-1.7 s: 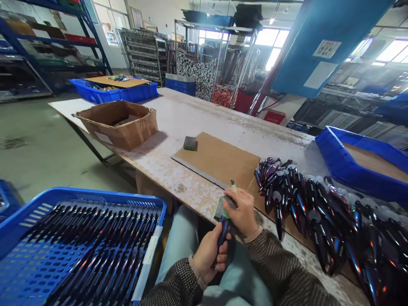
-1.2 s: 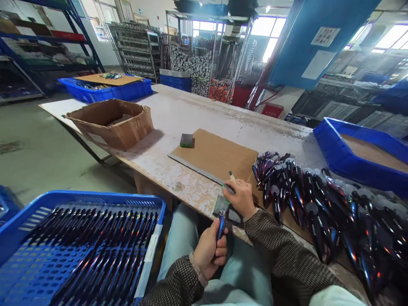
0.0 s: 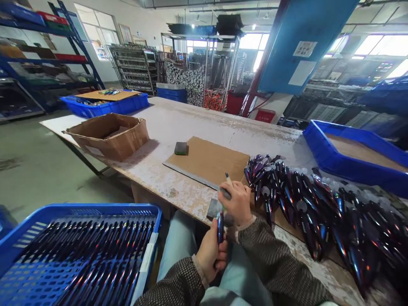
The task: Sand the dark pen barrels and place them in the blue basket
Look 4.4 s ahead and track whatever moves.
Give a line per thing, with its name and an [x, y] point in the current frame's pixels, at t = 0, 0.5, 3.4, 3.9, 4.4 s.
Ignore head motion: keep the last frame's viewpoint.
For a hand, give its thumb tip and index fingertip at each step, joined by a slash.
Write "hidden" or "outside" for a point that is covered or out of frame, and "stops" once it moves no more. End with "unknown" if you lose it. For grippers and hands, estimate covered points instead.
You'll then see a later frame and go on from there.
dark glossy pen barrel: [221, 229] [225, 236] [66, 299] outside hidden
green sandpaper piece: [222, 202] [233, 199] hidden hidden [253, 201]
slim craft knife: [229, 180] [233, 180] hidden hidden [264, 182]
left hand: [215, 221]/[226, 241] [222, 225]/[225, 243] [65, 302]/outside outside [125, 214]/[127, 209]
right hand: [223, 192]/[221, 190] [230, 195]/[226, 194] unknown

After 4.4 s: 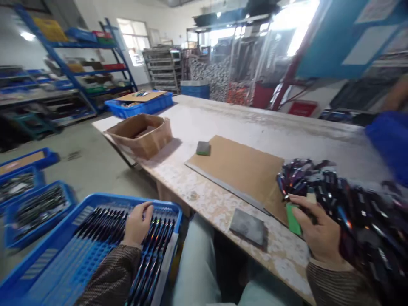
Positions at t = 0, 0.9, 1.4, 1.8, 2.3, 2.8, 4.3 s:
dark glossy pen barrel: hidden [276, 178] [237, 233] [245, 241] [241, 238] [240, 240] [240, 243]
green sandpaper piece: [293, 219] hidden hidden hidden [253, 211] [247, 212] hidden
slim craft knife: [312, 198] hidden hidden hidden [262, 188] [253, 189] [253, 207]
left hand: [150, 210]/[152, 205] [287, 184]/[281, 178] [245, 248]/[237, 232] [250, 254]/[236, 241] [242, 249]/[234, 244] [239, 252]/[232, 250] [240, 251]/[236, 249]

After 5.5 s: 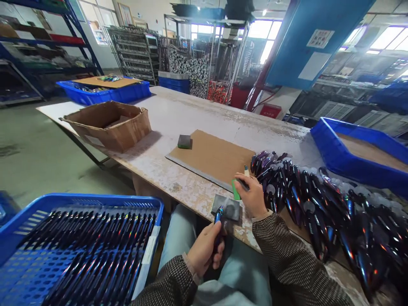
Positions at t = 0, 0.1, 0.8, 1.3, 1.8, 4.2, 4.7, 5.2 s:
dark glossy pen barrel: [218, 221] [220, 227] [220, 235] [222, 228] [229, 232] [54, 280] [58, 288] hidden
slim craft knife: [247, 173] [240, 175] [215, 190] [232, 187] [241, 180] hidden hidden hidden
left hand: [221, 220]/[225, 234] [219, 218]/[227, 234] [218, 217]/[224, 235] [220, 214]/[223, 235] [228, 218]/[232, 244] [59, 285]/[44, 294] [61, 294]/[52, 298] [87, 229]/[84, 227]
right hand: [233, 183]/[231, 181] [229, 187]/[228, 185] [215, 195]/[216, 192] [222, 196]/[221, 193] [234, 194]/[230, 191] unknown

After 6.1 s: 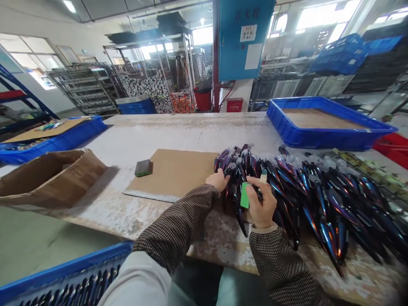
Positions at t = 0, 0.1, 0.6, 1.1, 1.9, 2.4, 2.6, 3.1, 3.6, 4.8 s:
dark glossy pen barrel: [228, 171] [224, 175] [181, 253] [187, 252] [182, 263] stops
green sandpaper piece: [245, 196] [244, 196] [203, 219] hidden hidden hidden hidden hidden hidden hidden
slim craft knife: [263, 178] [262, 179] [207, 192] [187, 200] stops
left hand: [229, 177]/[222, 175] [224, 181]/[219, 179] [182, 259]/[183, 251] [187, 261]/[187, 258] [171, 266]/[174, 256] [170, 268]/[172, 256] [170, 268]/[172, 257] [169, 269]/[171, 259] [167, 267]/[168, 265] [167, 270]/[165, 267]
right hand: [249, 186]/[247, 181] [248, 187]/[246, 182] [201, 207]/[199, 203] [183, 216]/[182, 213] stops

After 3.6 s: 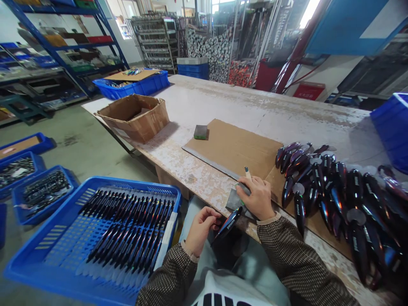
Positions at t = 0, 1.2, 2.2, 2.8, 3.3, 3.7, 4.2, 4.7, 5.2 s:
slim craft knife: [248, 174] [248, 174] [247, 170] [238, 173] [231, 181] [246, 172] [243, 179] [242, 183] [241, 171]
left hand: [217, 218]/[216, 217] [218, 221]/[213, 217] [234, 228]/[232, 230] [233, 228]/[233, 228] [231, 228]/[232, 227] [231, 225]/[232, 228] [233, 227]/[235, 229] [233, 228]/[236, 231] [234, 227]/[236, 232]
right hand: [239, 185]/[238, 183] [239, 186]/[238, 183] [236, 185]/[236, 184] [230, 189]/[230, 186] [229, 189]/[229, 186] [239, 187]/[239, 185] [236, 187]/[236, 186] stops

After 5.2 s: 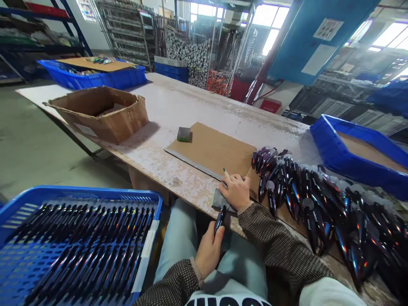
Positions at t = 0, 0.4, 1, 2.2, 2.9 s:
dark glossy pen barrel: [219, 221] [219, 223] [218, 221] [228, 225] [235, 227]
green sandpaper piece: hidden hidden [220, 200] hidden [247, 198]
slim craft knife: [226, 174] [225, 176] [229, 174] [249, 170] [255, 171]
left hand: [222, 229]/[223, 234] [224, 229]/[223, 235] [214, 213]/[225, 228] [225, 211]/[224, 243] [236, 219]/[234, 239]
right hand: [222, 188]/[222, 188] [221, 185]/[221, 185] [218, 187]/[220, 184] [232, 184]/[233, 184] [244, 188]/[241, 186]

